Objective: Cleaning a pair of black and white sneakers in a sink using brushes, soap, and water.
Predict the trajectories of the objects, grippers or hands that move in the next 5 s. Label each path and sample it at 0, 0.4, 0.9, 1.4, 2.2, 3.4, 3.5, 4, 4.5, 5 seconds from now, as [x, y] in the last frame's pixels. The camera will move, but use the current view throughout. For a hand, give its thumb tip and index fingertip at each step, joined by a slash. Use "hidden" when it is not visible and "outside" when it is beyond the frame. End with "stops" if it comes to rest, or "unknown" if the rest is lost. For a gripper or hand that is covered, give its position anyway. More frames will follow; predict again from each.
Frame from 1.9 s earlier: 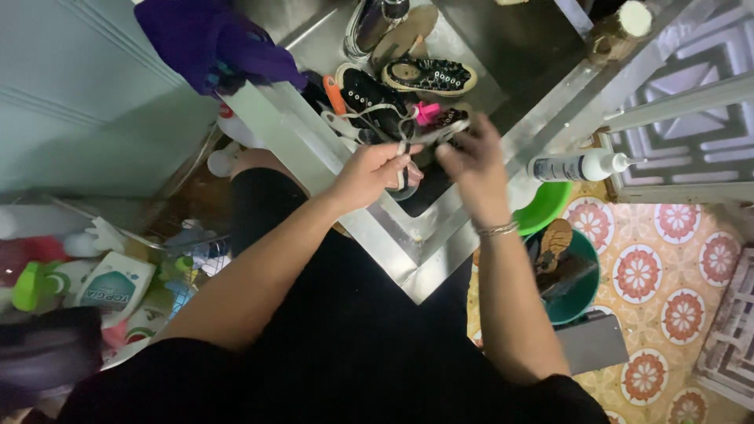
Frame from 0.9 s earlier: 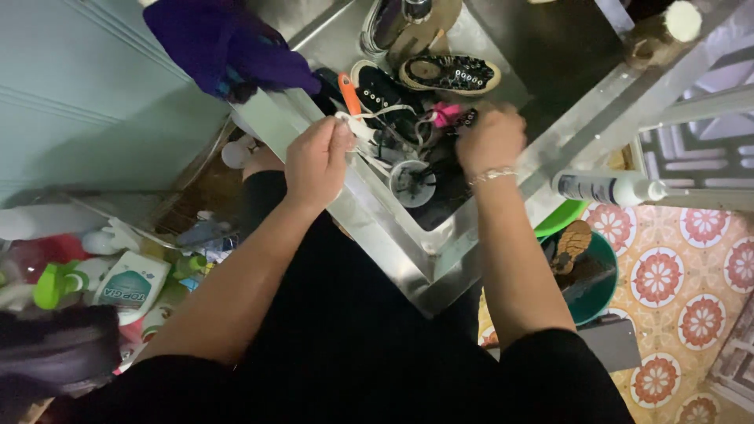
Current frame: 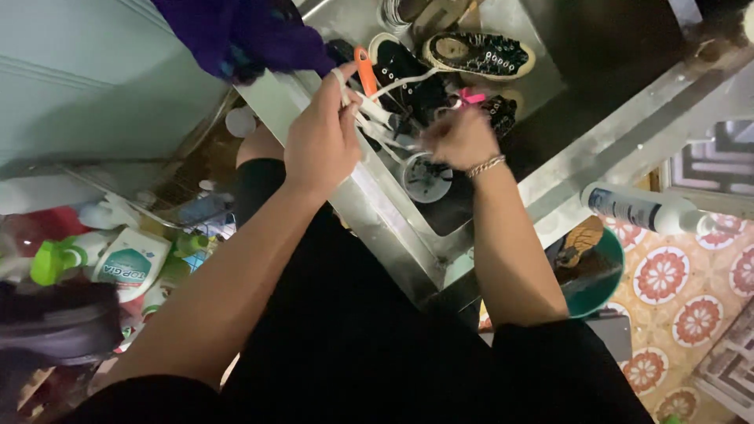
white shoelace bunch: [368, 120] [371, 133] [393, 142] [538, 164] [441, 136] [374, 139] [389, 166] [379, 124] [504, 184] [439, 172]
left hand: [353, 109]/[354, 70] [356, 112]/[358, 73] [358, 110]/[358, 73] [450, 156]/[470, 142] [366, 86]/[387, 78] [355, 87]/[371, 110] [347, 85]/[362, 124] [335, 78]/[395, 83] [464, 166]/[461, 187] [448, 86]/[431, 165]
right hand: [431, 143]/[438, 133] [415, 189]/[417, 189] [458, 176]/[455, 176] [619, 185]/[598, 187] [492, 169]/[503, 158] [421, 190]/[423, 191] [421, 196]/[420, 195] [421, 192]/[418, 181] [531, 176]/[537, 147] [438, 187]/[437, 170]

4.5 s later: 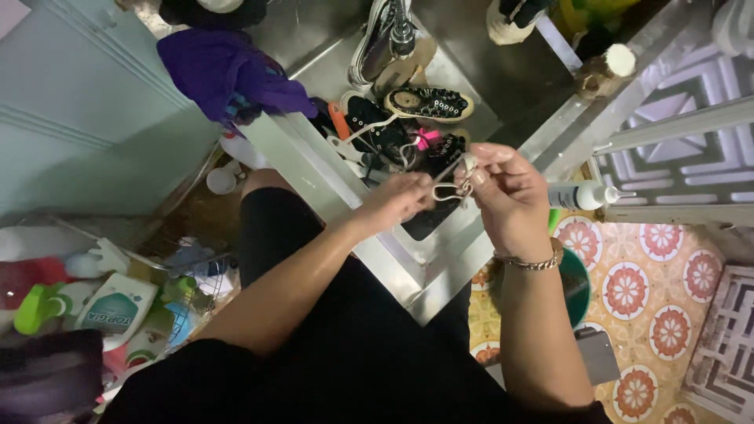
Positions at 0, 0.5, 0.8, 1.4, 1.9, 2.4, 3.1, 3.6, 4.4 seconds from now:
white shoelace bunch: [457, 186] [405, 180] [432, 182] [436, 157] [457, 160] [399, 173] [428, 187] hidden hidden
left hand: [425, 178]/[426, 198] [397, 102]/[394, 162] [382, 129]/[390, 158] [384, 145]/[410, 167] [397, 141]/[450, 147] [375, 133]/[436, 125] [411, 157]/[456, 159] [387, 140]/[445, 140] [402, 157]/[450, 150]
right hand: [473, 174]/[473, 150] [408, 203]/[406, 188] [488, 199]/[474, 181] [516, 131]/[497, 165] [453, 154]/[460, 151] [437, 168]/[422, 163] [438, 194]/[445, 146] [407, 198]/[415, 145] [402, 205]/[416, 150]

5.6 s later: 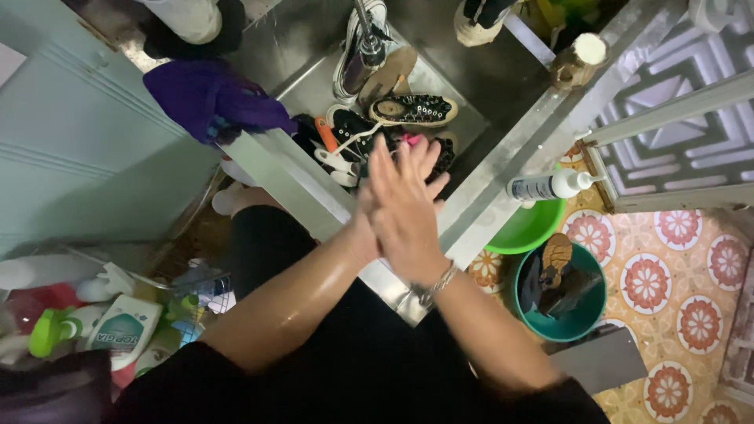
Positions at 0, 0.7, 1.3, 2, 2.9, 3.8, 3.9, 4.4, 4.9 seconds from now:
white shoelace bunch: hidden hidden [345, 160] [347, 141] [371, 146] [398, 158] [402, 168] [410, 186] [409, 191]
white-headed scrub brush: hidden hidden hidden hidden [647, 51] [680, 66] [598, 121] [427, 174] [424, 191]
left hand: [383, 160]/[434, 140] [374, 166]/[408, 149] [329, 136]/[341, 159] [309, 118]/[353, 114] [353, 124]/[386, 136] [394, 143]/[403, 139] [399, 148]/[405, 151] [405, 162]/[428, 168] [397, 162]/[421, 174]
right hand: [371, 197]/[385, 135] [373, 209]/[375, 168] [368, 173]/[367, 160] [358, 177]/[355, 166] [642, 78]/[658, 60] [679, 119]/[691, 81] [594, 171]/[612, 134] [426, 197]/[437, 188] [424, 208]/[434, 199]

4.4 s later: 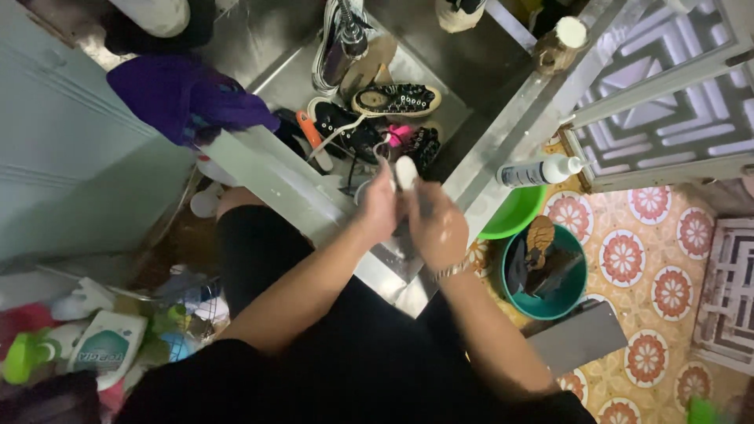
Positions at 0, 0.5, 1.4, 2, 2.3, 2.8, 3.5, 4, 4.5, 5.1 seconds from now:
white shoelace bunch: [391, 188] [391, 194] [387, 182] [392, 185] [391, 183] [403, 202] [398, 193] [394, 210] [392, 203] [381, 197]
white-headed scrub brush: [406, 177] [405, 194] [395, 214] [393, 216] [392, 209] [422, 180] [416, 177] [411, 192] [397, 200] [399, 192]
left hand: [384, 165]/[406, 169] [375, 166]/[401, 176] [366, 163]/[389, 172] [373, 164]/[400, 171] [371, 165]/[403, 174] [375, 168]/[406, 175] [379, 165]/[412, 175] [370, 166]/[407, 184] [365, 168]/[413, 183] [357, 166]/[399, 172]
right hand: [408, 200]/[418, 190] [407, 211]/[416, 201] [403, 220]/[413, 215] [404, 221]/[416, 211] [404, 218]/[414, 207] [416, 205]/[427, 197] [415, 208]/[422, 200] [412, 214]/[421, 204] [407, 217]/[415, 210] [404, 214]/[414, 209]

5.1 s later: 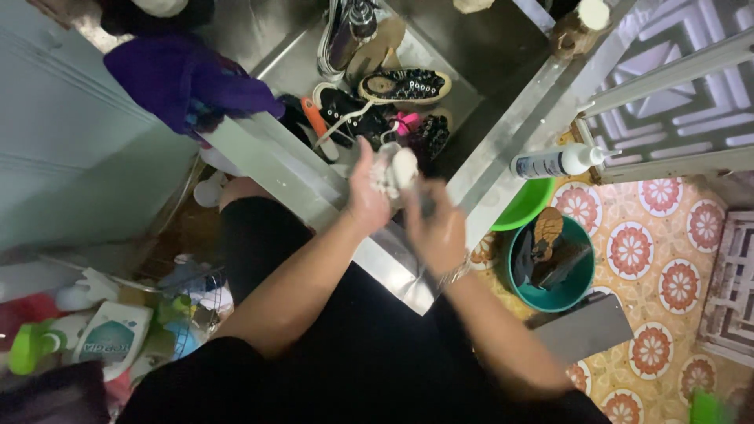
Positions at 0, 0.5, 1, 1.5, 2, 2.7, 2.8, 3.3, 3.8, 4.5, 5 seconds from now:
white shoelace bunch: [385, 175] [392, 175] [382, 160] [387, 162] [384, 164] [394, 161] [384, 150] [352, 134] [370, 155] [419, 203] [422, 210]
white-headed scrub brush: [405, 170] [420, 164] [391, 187] [418, 152] [410, 160] [410, 135] [377, 165] [378, 183] [379, 196] [437, 201] [449, 200]
left hand: [361, 142]/[406, 150] [360, 138]/[398, 148] [354, 134]/[385, 138] [364, 137]/[390, 140] [359, 135]/[385, 140] [367, 134]/[403, 140] [358, 128]/[390, 132] [313, 116]/[341, 113] [345, 111]/[360, 132] [441, 218]/[443, 197] [444, 229]/[438, 218]
right hand: [409, 193]/[420, 188] [413, 187]/[424, 181] [400, 195]/[410, 190] [410, 179]/[421, 178] [405, 182]/[416, 179] [402, 169]/[415, 162] [390, 184]/[403, 174] [399, 197]/[401, 194] [389, 201]/[396, 192] [448, 213]/[464, 204] [446, 219]/[462, 212]

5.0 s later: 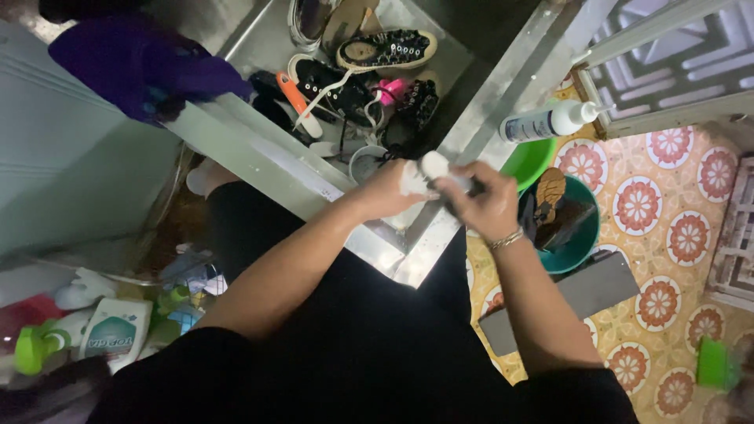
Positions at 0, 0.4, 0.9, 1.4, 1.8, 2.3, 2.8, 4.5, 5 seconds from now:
white shoelace bunch: [411, 180] [409, 183] [406, 185] [410, 190] [412, 185] [402, 181] [415, 159] [339, 135] [363, 123]
white-headed scrub brush: [437, 167] [415, 193] [415, 190] [438, 175] [408, 200] [419, 183] [458, 149] hidden [405, 121]
left hand: [435, 198]/[429, 187] [431, 205]/[428, 194] [428, 204]/[431, 189] [422, 203]/[432, 187] [421, 205]/[430, 185] [420, 208]/[423, 174] [410, 189]/[423, 143] [321, 94]/[339, 119] [322, 105]/[367, 96]
right hand: [435, 188]/[452, 179] [425, 200]/[441, 187] [430, 195]/[445, 183] [436, 191]/[455, 178] [426, 204]/[443, 191] [430, 192]/[449, 179] [448, 169]/[471, 160] [370, 161]/[367, 156] [413, 150]/[412, 132]

